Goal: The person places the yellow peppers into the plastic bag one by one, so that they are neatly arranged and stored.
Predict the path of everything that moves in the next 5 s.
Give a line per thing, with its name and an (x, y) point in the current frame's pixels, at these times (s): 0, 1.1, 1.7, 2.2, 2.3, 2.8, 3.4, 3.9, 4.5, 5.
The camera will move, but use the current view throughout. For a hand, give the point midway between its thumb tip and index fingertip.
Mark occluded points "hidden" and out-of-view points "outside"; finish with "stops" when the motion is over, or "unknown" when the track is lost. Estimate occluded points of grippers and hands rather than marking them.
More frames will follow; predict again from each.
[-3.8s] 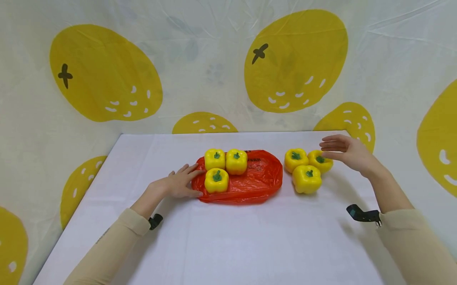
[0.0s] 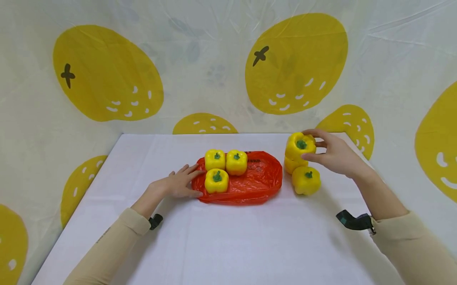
yellow bell pepper: (301, 147) (262, 166) (249, 175) (243, 179) stops
right hand: (306, 145) (267, 166) (254, 174) (248, 178) (247, 178) (245, 180) (247, 179) (263, 173) (286, 168) (308, 164)

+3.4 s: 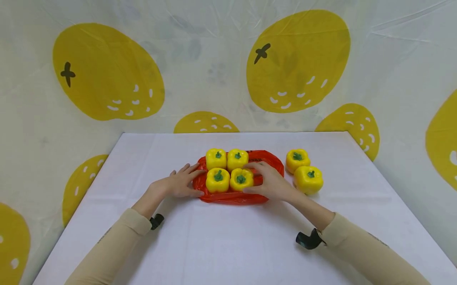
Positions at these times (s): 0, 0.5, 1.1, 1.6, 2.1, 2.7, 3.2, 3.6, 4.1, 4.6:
yellow bell pepper: (308, 180) (308, 180) (308, 180) (308, 180) (308, 180) (308, 179) (310, 179) (311, 178) (307, 170) (294, 162)
right hand: (248, 179) (264, 172) (287, 167) (310, 163) (317, 171) (316, 176) (318, 176) (319, 174) (315, 167) (301, 159)

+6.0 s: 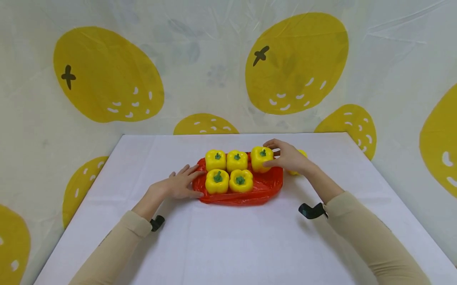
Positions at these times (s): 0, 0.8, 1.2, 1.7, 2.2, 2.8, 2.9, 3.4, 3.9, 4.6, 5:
yellow bell pepper: (300, 159) (300, 159) (300, 159) (300, 159) (300, 159) (296, 162) (296, 162) (296, 162) (295, 159) (287, 161) (278, 167)
right hand: (269, 156) (266, 159) (274, 157) (292, 150) (303, 151) (303, 159) (303, 159) (304, 160) (303, 156) (295, 159) (286, 166)

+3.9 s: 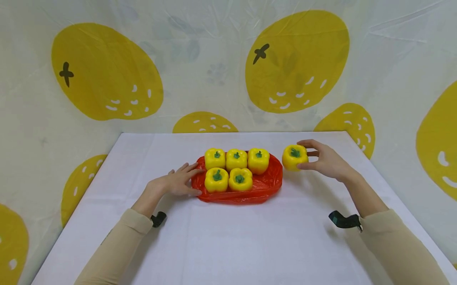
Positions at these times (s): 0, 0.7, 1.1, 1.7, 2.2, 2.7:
yellow bell pepper: (295, 158) (286, 160) (278, 166) (268, 175) (265, 178) hidden
right hand: (302, 155) (294, 158) (286, 165) (276, 174) (272, 178) unknown

